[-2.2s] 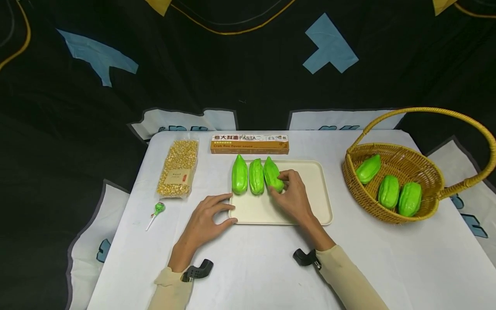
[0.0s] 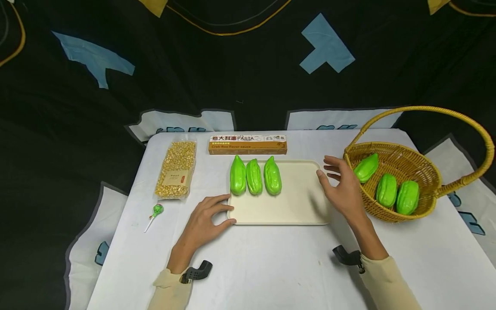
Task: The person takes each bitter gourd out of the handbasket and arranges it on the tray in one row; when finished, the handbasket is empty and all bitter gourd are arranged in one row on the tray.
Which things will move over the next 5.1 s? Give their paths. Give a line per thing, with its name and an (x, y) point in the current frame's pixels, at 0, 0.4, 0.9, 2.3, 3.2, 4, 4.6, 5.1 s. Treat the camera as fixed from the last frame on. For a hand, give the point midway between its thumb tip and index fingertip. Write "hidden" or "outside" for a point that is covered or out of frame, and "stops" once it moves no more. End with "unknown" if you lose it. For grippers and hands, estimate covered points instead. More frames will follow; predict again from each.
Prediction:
green bitter gourd: (367, 168) (367, 168) (367, 168) (366, 168) (365, 166) (371, 164) (374, 161) (372, 159)
right hand: (315, 165) (330, 163) (348, 160) (362, 162) (360, 164) (368, 162) stops

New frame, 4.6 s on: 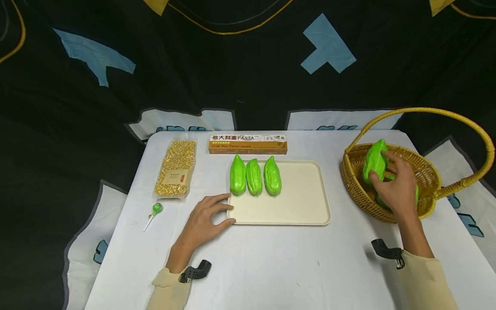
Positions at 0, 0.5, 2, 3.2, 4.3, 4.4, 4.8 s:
green bitter gourd: (374, 162) (372, 160) (329, 173) (300, 176) (288, 176) stops
right hand: (369, 161) (367, 161) (324, 176) (295, 176) (281, 175) stops

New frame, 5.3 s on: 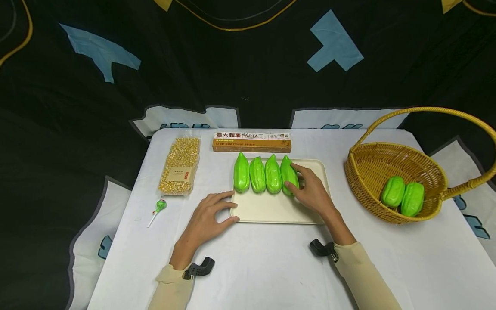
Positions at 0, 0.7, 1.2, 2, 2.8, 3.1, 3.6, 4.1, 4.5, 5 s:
right hand: (283, 173) (294, 172) (309, 169) (332, 168) (361, 170) (372, 172) (385, 173) (388, 175) (390, 176) (384, 178)

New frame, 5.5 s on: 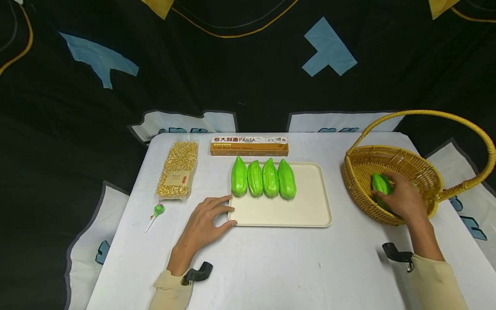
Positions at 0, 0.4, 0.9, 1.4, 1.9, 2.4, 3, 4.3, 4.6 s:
green bitter gourd: (382, 189) (378, 187) (388, 179) (391, 178) (377, 182) (366, 185) (346, 186) (312, 181) (309, 181)
right hand: (371, 184) (368, 186) (380, 174) (387, 168) (373, 174) (360, 177) (339, 178) (305, 173) (301, 173)

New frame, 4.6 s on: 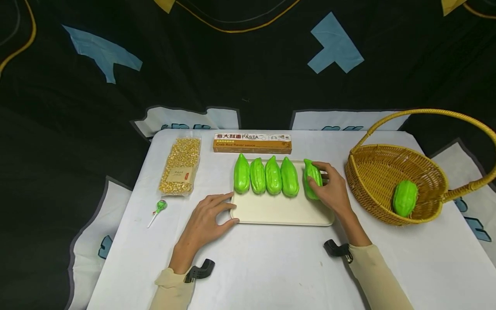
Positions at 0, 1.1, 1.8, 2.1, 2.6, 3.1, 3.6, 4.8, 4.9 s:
right hand: (305, 171) (296, 170) (301, 168) (306, 167) (317, 168) (330, 170) (345, 172) (388, 177) (391, 178)

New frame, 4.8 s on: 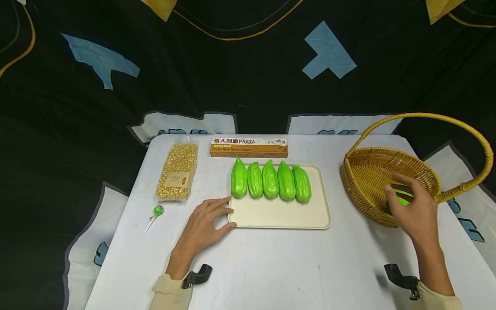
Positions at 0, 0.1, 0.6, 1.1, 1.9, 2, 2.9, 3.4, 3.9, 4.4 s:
green bitter gourd: (401, 199) (401, 199) (401, 199) (400, 200) (395, 199) (395, 199) (392, 195) (394, 192) (395, 189) (395, 188)
right hand: (382, 179) (386, 180) (396, 184) (399, 184) (391, 187) (391, 187) (385, 188) (387, 185) stops

